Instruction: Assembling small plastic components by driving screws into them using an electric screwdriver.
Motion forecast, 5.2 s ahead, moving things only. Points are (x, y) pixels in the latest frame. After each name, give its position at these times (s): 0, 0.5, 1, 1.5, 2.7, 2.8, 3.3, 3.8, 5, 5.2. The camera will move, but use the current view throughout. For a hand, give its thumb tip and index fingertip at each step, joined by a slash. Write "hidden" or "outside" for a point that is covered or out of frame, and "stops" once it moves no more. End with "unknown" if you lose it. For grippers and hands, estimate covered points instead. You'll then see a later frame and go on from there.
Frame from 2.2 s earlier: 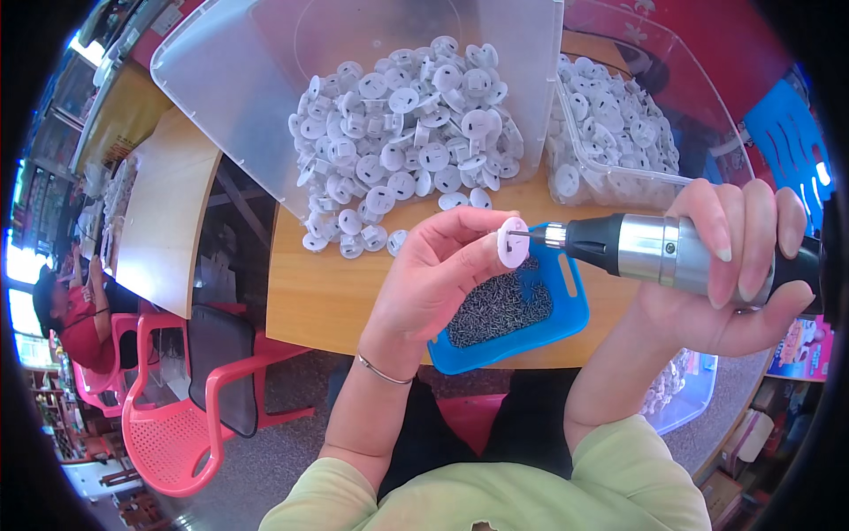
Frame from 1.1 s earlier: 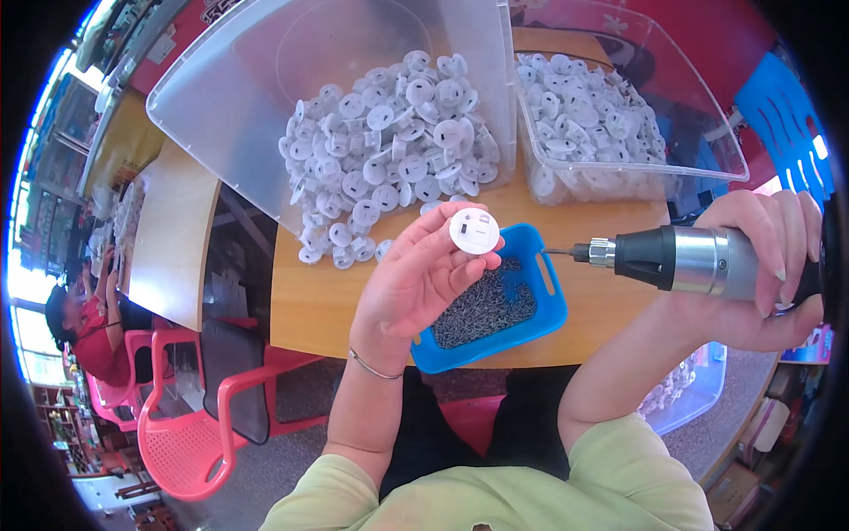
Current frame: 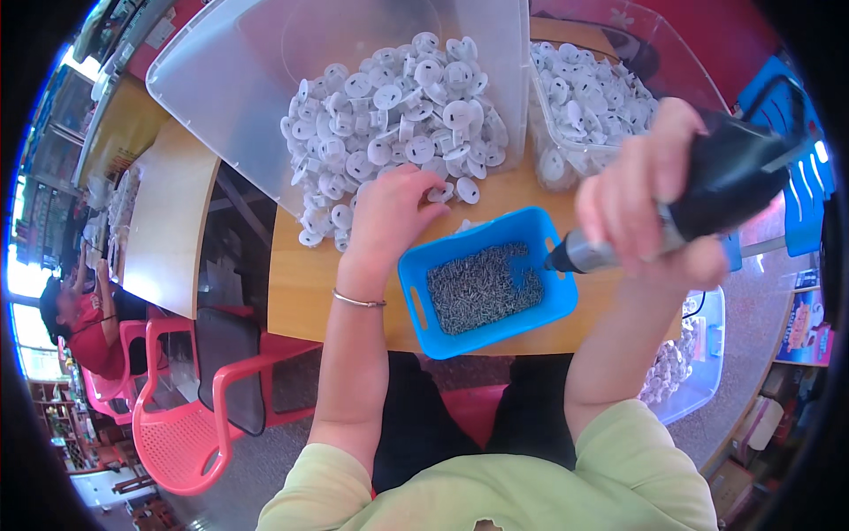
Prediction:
silver and black electric screwdriver: (670, 206) (540, 170) (557, 165) (667, 204) (674, 205) (680, 206) (695, 222) (695, 225) (683, 229) (680, 229)
round white plastic part: (439, 192) (396, 168) (407, 167) (469, 262) (468, 227) (471, 216) (506, 225) (514, 225) (512, 232) (511, 232)
small dark screw: hidden hidden hidden hidden (517, 256) (522, 253) (530, 234) (527, 213) (516, 214) (513, 214)
left hand: (444, 205)/(442, 188) (392, 170)/(399, 153) (383, 163)/(416, 140) (519, 286)/(528, 250) (508, 258)/(513, 208) (488, 238)/(500, 193) (485, 214)/(517, 191) (495, 214)/(516, 191) (499, 226)/(510, 209) (500, 231)/(507, 211)
right hand: (735, 280)/(677, 167) (519, 261)/(511, 177) (534, 248)/(522, 171) (786, 208)/(733, 137) (797, 211)/(746, 143) (803, 209)/(754, 143) (820, 241)/(801, 184) (822, 294)/(800, 209) (816, 312)/(802, 215) (816, 311)/(808, 213)

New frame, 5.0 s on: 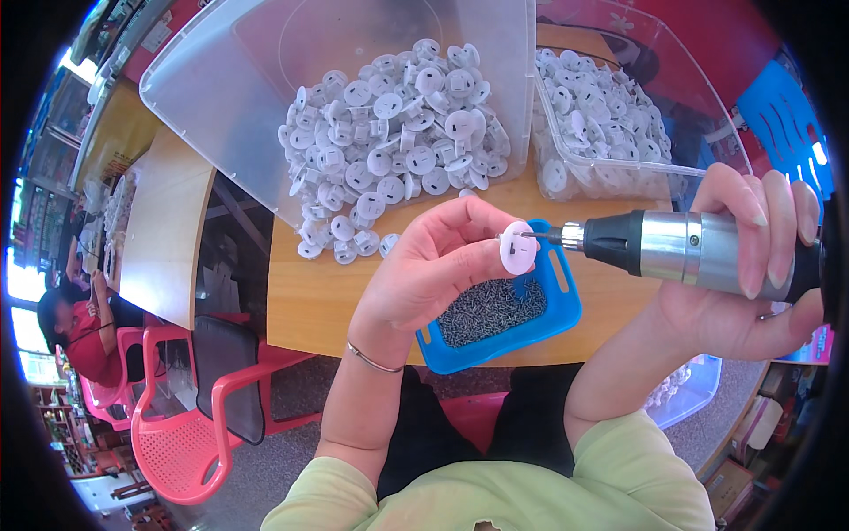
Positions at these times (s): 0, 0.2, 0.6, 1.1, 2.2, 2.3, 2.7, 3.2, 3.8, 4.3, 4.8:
silver and black electric screwdriver: (690, 248) (688, 249) (685, 252) (681, 253) (725, 260) (730, 263) (696, 232) (560, 184) (617, 182) (651, 210) (668, 224)
round white plastic part: (517, 248) (517, 249) (519, 251) (518, 252) (549, 130) (596, 101) hidden hidden hidden hidden hidden
round white plastic part: (467, 194) (467, 194) (467, 194) (467, 194) hidden hidden (468, 202) (470, 212) (393, 217) (474, 288) (441, 257)
left hand: (504, 242)/(515, 224) (504, 247)/(511, 226) (506, 249)/(511, 228) (505, 252)/(510, 231) (544, 138)/(543, 119) (593, 99)/(599, 78) (468, 207)/(466, 189) (469, 214)/(467, 204) (373, 208)/(382, 195) (516, 296)/(515, 278) (487, 249)/(486, 253)
right hand: (816, 331)/(805, 235) (816, 331)/(811, 234) (810, 325)/(802, 236) (803, 336)/(799, 236) (819, 324)/(819, 252) (820, 324)/(820, 258) (773, 283)/(741, 194) (540, 271)/(528, 193) (631, 241)/(596, 162) (760, 202)/(696, 142) (804, 228)/(761, 160)

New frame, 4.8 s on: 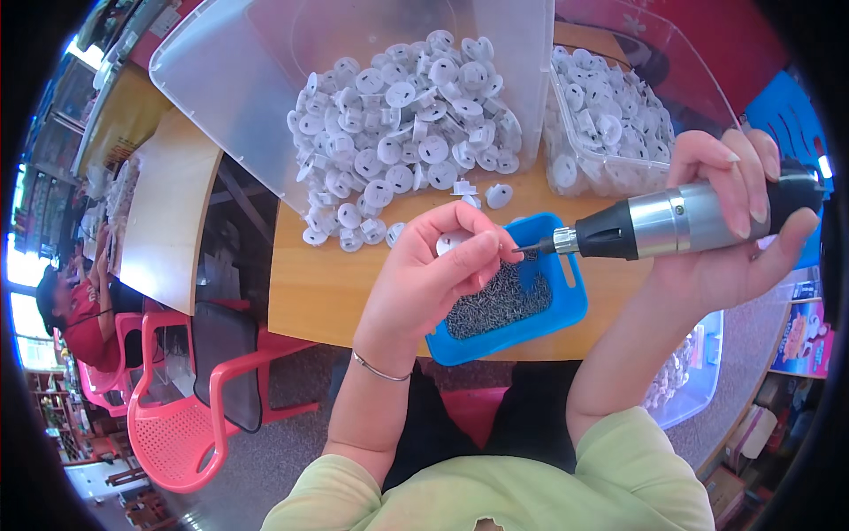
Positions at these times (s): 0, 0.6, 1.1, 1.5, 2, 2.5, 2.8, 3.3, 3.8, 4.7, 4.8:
silver and black electric screwdriver: (679, 220) (679, 225) (674, 241) (694, 231) (697, 232) (695, 231) (693, 231) (679, 244) (672, 253) stops
round white plastic part: (452, 244) (454, 243) (455, 244) (473, 241) (472, 238) (486, 244) (481, 229) (500, 228) stops
small dark screw: (515, 250) (502, 233) (501, 234) (512, 221) (512, 234) (509, 236) (507, 238) (504, 232) (498, 241) stops
left hand: (498, 238)/(497, 243) (482, 217)/(495, 228) (486, 217)/(494, 229) (461, 198)/(499, 197) (442, 211)/(485, 210) (454, 204)/(504, 189) (443, 205)/(484, 186) (474, 215)/(497, 192) (476, 221)/(493, 191) stops
right hand: (809, 231)/(770, 163) (816, 261)/(785, 190) (810, 318)/(793, 220) (819, 275)/(797, 211) (818, 265)/(796, 208) (816, 257)/(794, 202) (817, 260)/(793, 204) (816, 303)/(797, 223) (813, 320)/(795, 229) (809, 333)/(794, 235) (808, 339)/(795, 237)

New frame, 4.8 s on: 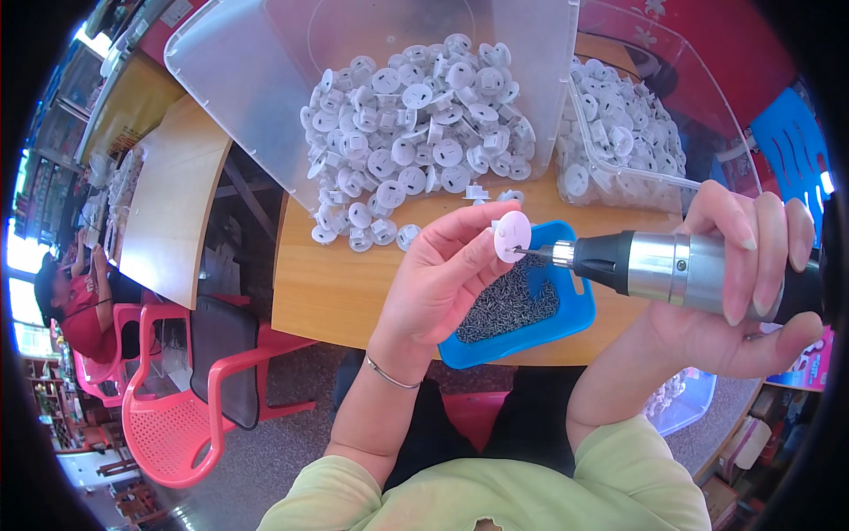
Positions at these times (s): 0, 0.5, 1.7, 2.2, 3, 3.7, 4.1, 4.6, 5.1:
silver and black electric screwdriver: (679, 268) (676, 271) (678, 270) (675, 268) (676, 277) (716, 261) (727, 274) (648, 207) (583, 188)
round white plastic part: (407, 238) (407, 238) (407, 238) (407, 238) (407, 238) (407, 238) (407, 238) (409, 237) (416, 209)
left hand: (491, 230)/(508, 198) (490, 229)/(508, 199) (491, 229)/(508, 197) (493, 232)/(510, 201) (497, 235)/(519, 209) (499, 213)/(512, 199) (525, 147)/(518, 99) (417, 239)/(414, 223) (405, 179)/(431, 178)
right hand: (806, 347)/(797, 253) (802, 360)/(795, 260) (804, 360)/(797, 258) (806, 343)/(793, 256) (788, 372)/(795, 272) (814, 321)/(809, 250) (816, 333)/(816, 261) (638, 278)/(616, 191) (554, 258)/(555, 192)

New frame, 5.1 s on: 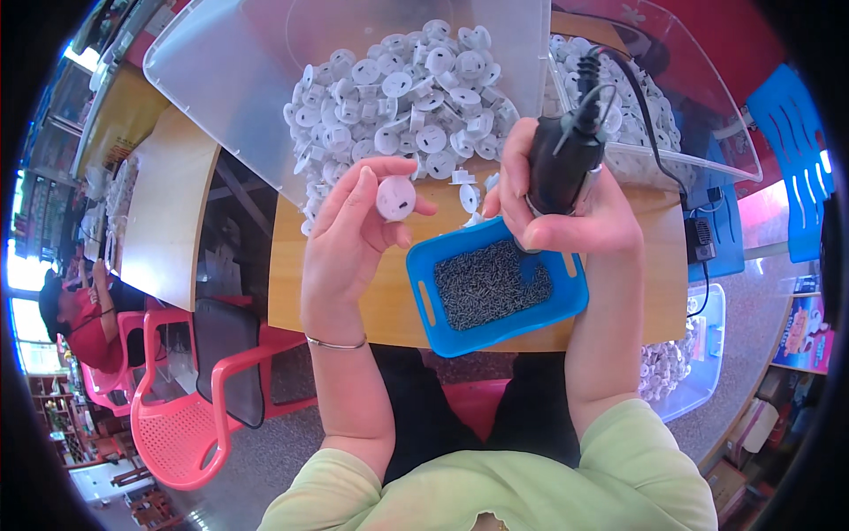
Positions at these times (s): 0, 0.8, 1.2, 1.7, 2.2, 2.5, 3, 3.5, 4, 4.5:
silver and black electric screwdriver: (562, 166) (658, 194) (675, 199) (685, 219) (679, 226) (674, 237) (670, 240) (707, 227) (689, 229) (679, 232)
round white plastic part: (395, 198) (457, 263) (431, 243) (465, 257) (470, 258) (471, 260) (476, 260) (485, 209) (497, 201) (500, 206)
small dark screw: hidden (508, 259) (509, 248) (502, 227) (492, 214) (492, 215) (498, 218) (521, 215) (514, 221) (506, 221)
left hand: (383, 168)/(410, 166) (509, 271)/(517, 251) (492, 233)/(500, 216) (478, 202)/(493, 217) (473, 196)/(494, 217) (478, 195)/(494, 220) (483, 198)/(498, 222) (458, 180)/(498, 171) (469, 192)/(494, 167) (480, 198)/(497, 173)
right hand: (534, 241)/(535, 172) (782, 180)/(733, 130) (796, 190)/(760, 141) (813, 238)/(787, 179) (809, 307)/(796, 214) (794, 349)/(795, 246) (790, 353)/(793, 249) (819, 285)/(806, 226) (818, 290)/(799, 212) (813, 305)/(797, 219)

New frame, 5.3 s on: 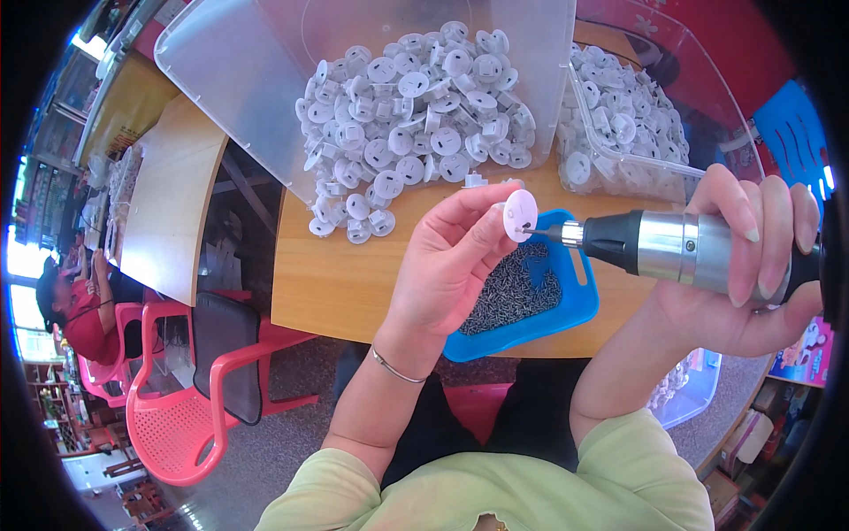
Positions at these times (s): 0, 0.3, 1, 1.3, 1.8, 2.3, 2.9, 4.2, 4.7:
silver and black electric screwdriver: (687, 248) (688, 254) (683, 258) (723, 279) (719, 266) (610, 185) (668, 207) (672, 215) (683, 219)
round white plastic part: (381, 223) (381, 223) (381, 223) (381, 223) (381, 223) (382, 224) (396, 222) (477, 285) (482, 285)
left hand: (501, 207)/(515, 182) (501, 211)/(515, 185) (503, 215)/(520, 191) (503, 203)/(522, 182) (417, 185)/(406, 161) (391, 234)/(388, 210) (376, 197)/(404, 181) (525, 272)/(524, 263) (526, 278)/(525, 269)
right hand: (812, 313)/(802, 238) (810, 320)/(802, 246) (797, 337)/(799, 261) (814, 350)/(818, 298) (813, 331)/(813, 251) (585, 294)/(571, 194) (761, 229)/(706, 158) (796, 224)/(755, 157) (800, 226)/(760, 159)

